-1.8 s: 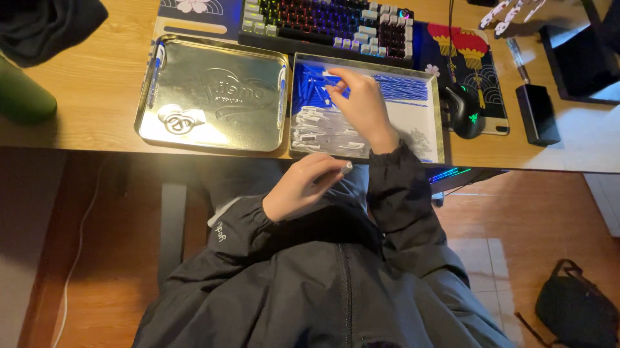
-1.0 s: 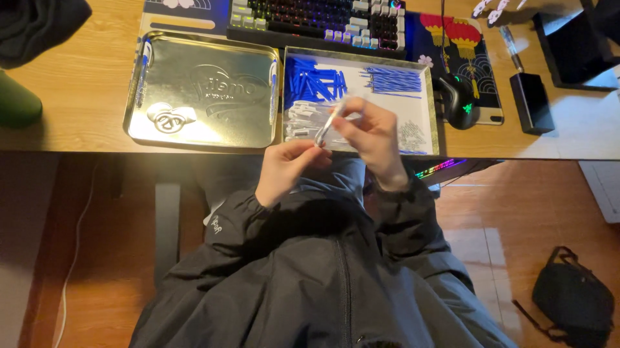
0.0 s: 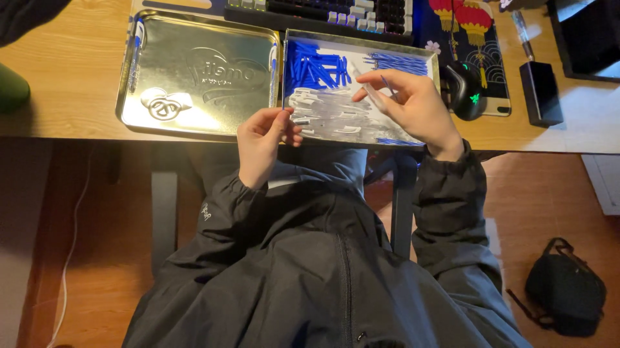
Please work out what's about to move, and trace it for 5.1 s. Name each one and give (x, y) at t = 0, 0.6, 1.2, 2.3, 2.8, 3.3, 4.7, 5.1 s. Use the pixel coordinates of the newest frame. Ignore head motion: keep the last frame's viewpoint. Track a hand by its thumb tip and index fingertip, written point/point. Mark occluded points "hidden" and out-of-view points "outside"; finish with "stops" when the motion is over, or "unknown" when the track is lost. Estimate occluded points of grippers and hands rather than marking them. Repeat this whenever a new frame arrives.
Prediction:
clear pen barrel with white clip: (370, 90) (322, 92) hidden hidden hidden hidden hidden hidden
clear pen with white clip: (273, 75) (273, 75) (273, 75) (273, 75) (273, 75) (273, 75) (350, 155) (332, 141)
thin blue ink refill: (293, 95) (299, 95) (326, 101) (340, 147) (401, 59) hidden hidden hidden
thin blue ink refill: (387, 84) (334, 89) (368, 73) (343, 146) (386, 99) (412, 70) (365, 141) (389, 137)
blue pen plunger: hidden hidden hidden hidden hidden hidden (362, 146) (349, 129)
left hand: (285, 113)/(292, 114) (289, 115)/(295, 115) (309, 125)/(311, 126) (328, 143)/(332, 138) (284, 121)/(295, 111) (261, 96)/(261, 90) (339, 165)/(348, 160) (330, 151)/(329, 137)
right hand: (366, 89)/(356, 82) (332, 97)/(329, 87) (346, 82)/(339, 78) (337, 145)/(319, 134) (401, 64)/(406, 51) (402, 74)/(406, 78) (348, 152)/(342, 141) (378, 132)/(361, 115)

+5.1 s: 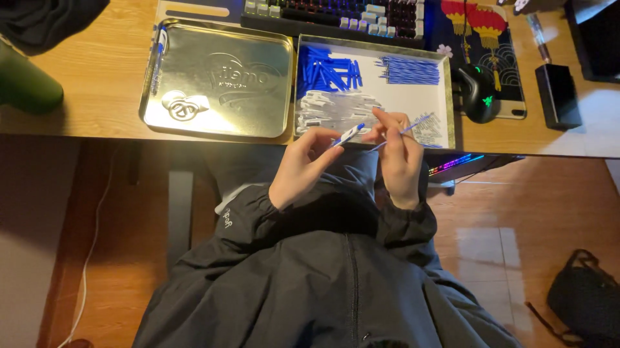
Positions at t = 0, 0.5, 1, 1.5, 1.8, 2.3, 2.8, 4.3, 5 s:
clear pen with white clip: (344, 138) (328, 143) (323, 135) (326, 133) (341, 158) (348, 153) (363, 170) (349, 107) (418, 24)
thin blue ink refill: (400, 133) (370, 161) (357, 168) (364, 167) (386, 157) (381, 151) (415, 103) (376, 104) (437, 29)
blue pen plunger: (360, 127) (317, 115) (308, 120) (309, 115) (328, 140) (359, 147) (387, 95) hidden hidden
left hand: (342, 148)/(342, 135) (326, 138)/(328, 127) (326, 136)/(324, 124) (329, 137)/(325, 124) (338, 152)/(338, 144) (346, 158)/(344, 148) (357, 173)/(360, 168) (344, 145)/(345, 139) (321, 127)/(324, 131)
right hand: (389, 129)/(372, 112) (350, 153)/(337, 144) (338, 153)/(332, 142) (343, 152)/(335, 142) (363, 150)/(350, 145) (356, 148)/(355, 140) (396, 99)/(399, 93) (340, 117)/(342, 106) (424, 53)/(418, 40)

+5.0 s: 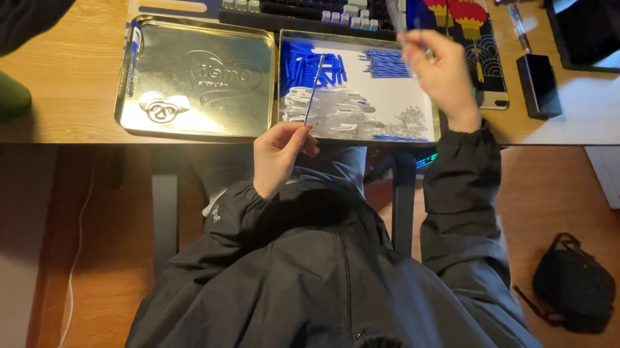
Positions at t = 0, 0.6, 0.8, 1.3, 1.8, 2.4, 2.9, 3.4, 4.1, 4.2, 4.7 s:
clear pen with white clip: (399, 24) (340, 96) hidden hidden hidden hidden hidden hidden hidden hidden hidden
thin blue ink refill: (314, 90) (313, 94) (317, 96) (328, 107) (329, 103) (335, 104) (373, 67) (389, 62) hidden hidden hidden
thin blue ink refill: (418, 29) (358, 87) (349, 94) (369, 81) (438, 44) (409, 87) hidden hidden (387, 82) (387, 84) (398, 86)
left hand: (306, 129)/(309, 132) (306, 130)/(311, 130) (308, 133)/(312, 132) (315, 137)/(317, 137) (314, 137)/(316, 140) (319, 140)/(322, 139) (314, 139)/(323, 129) (321, 147)/(331, 148) (287, 129)/(296, 126) (237, 103)/(248, 97) (190, 87)/(173, 75)
right hand: (406, 52)/(400, 39) (347, 99)/(342, 94) (341, 106)/(339, 101) (348, 89)/(340, 80) (412, 50)/(406, 48) (398, 94)/(396, 90) (355, 76)/(352, 63) (392, 63)/(393, 61) (377, 89)/(380, 86) (380, 89)/(381, 84) (390, 96)/(389, 89)

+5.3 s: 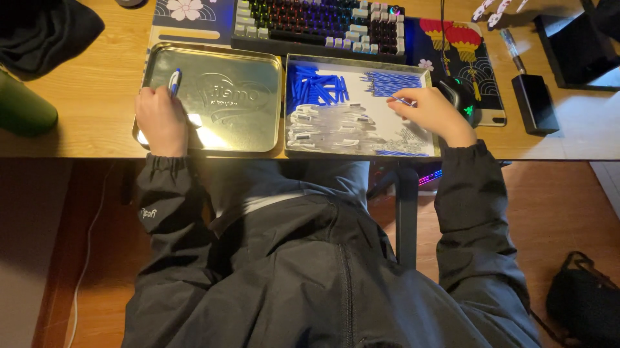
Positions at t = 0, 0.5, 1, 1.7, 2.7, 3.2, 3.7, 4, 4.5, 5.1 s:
clear pen with white clip: (172, 90) (345, 167) (344, 173) (321, 162) (328, 163) (339, 176) (345, 186) (349, 190) (314, 146) (345, 135)
thin blue ink refill: (404, 102) (381, 125) (351, 154) (361, 169) (369, 158) (388, 163) (394, 125) (348, 103) (359, 117) (372, 134)
blue pen plunger: (178, 71) (252, 111) (351, 166) (309, 130) (334, 156) (354, 165) (364, 122) hidden hidden hidden
left hand: (175, 101)/(171, 96) (320, 175)/(336, 159) (334, 174)/(339, 175) (323, 155)/(320, 138) (332, 169)/(328, 159) (341, 179)/(343, 172) (343, 188)/(348, 183) (348, 198)/(351, 194) (315, 145)/(312, 131) (338, 166)/(345, 162)
right hand: (395, 106)/(389, 100) (368, 159)/(357, 145) (338, 171)/(333, 157) (341, 159)/(331, 154) (352, 157)/(336, 145) (357, 159)/(353, 157) (368, 122)/(367, 118) (331, 109)/(338, 81) (341, 165)/(336, 152) (343, 138)/(342, 129)

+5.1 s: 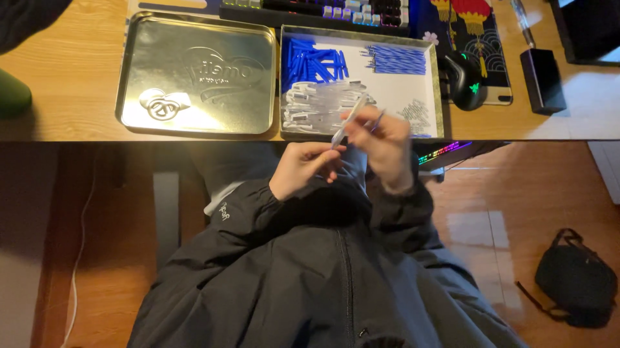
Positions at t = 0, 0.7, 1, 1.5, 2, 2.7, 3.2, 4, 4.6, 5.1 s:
clear pen with white clip: (349, 121) (318, 90) (321, 93) hidden hidden hidden hidden hidden hidden hidden
thin blue ink refill: hidden (363, 171) (339, 144) (334, 118) (340, 117) (379, 66) hidden hidden hidden hidden
thin blue ink refill: (376, 120) (329, 89) (330, 92) (362, 90) (428, 83) hidden hidden hidden hidden hidden
black computer mouse with green logo: (465, 80) (465, 80) (465, 80) (465, 80) (465, 80) (465, 80) (465, 80) (467, 69) (472, 68) (474, 73)
left hand: (337, 153)/(345, 149) (347, 177)/(353, 171) (338, 156)/(345, 154) (329, 143)/(336, 144) (331, 144)/(339, 149) (336, 150)/(348, 155) (340, 157)/(347, 164) (348, 184)/(352, 182) (292, 143)/(294, 156) (278, 141)/(284, 148)
right hand: (344, 124)/(344, 114) (335, 92)/(325, 84) (333, 99)/(325, 93) (343, 100)/(334, 95) (414, 85)/(413, 85) (380, 73)/(376, 58) (406, 89)/(400, 82) (456, 65)/(473, 48) (461, 73)/(478, 58) (462, 76)/(480, 59)

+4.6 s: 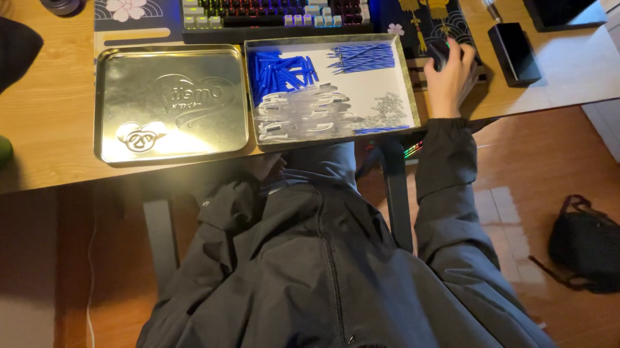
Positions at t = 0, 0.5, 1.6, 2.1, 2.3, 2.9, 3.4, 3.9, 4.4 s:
left hand: (279, 152)/(284, 164) (265, 152)/(272, 158) (280, 165)/(287, 164) (279, 168)/(289, 163) (283, 148)/(290, 150) (283, 154)/(291, 157) (282, 153)/(278, 160) (281, 148)/(289, 154) (282, 156)/(289, 165)
right hand: (433, 61)/(447, 44) (434, 64)/(449, 45) (433, 62)/(447, 44) (432, 64)/(449, 47) (430, 67)/(444, 48) (431, 65)/(443, 47) (429, 64)/(439, 47) (428, 59)/(436, 42) (420, 63)/(435, 43)

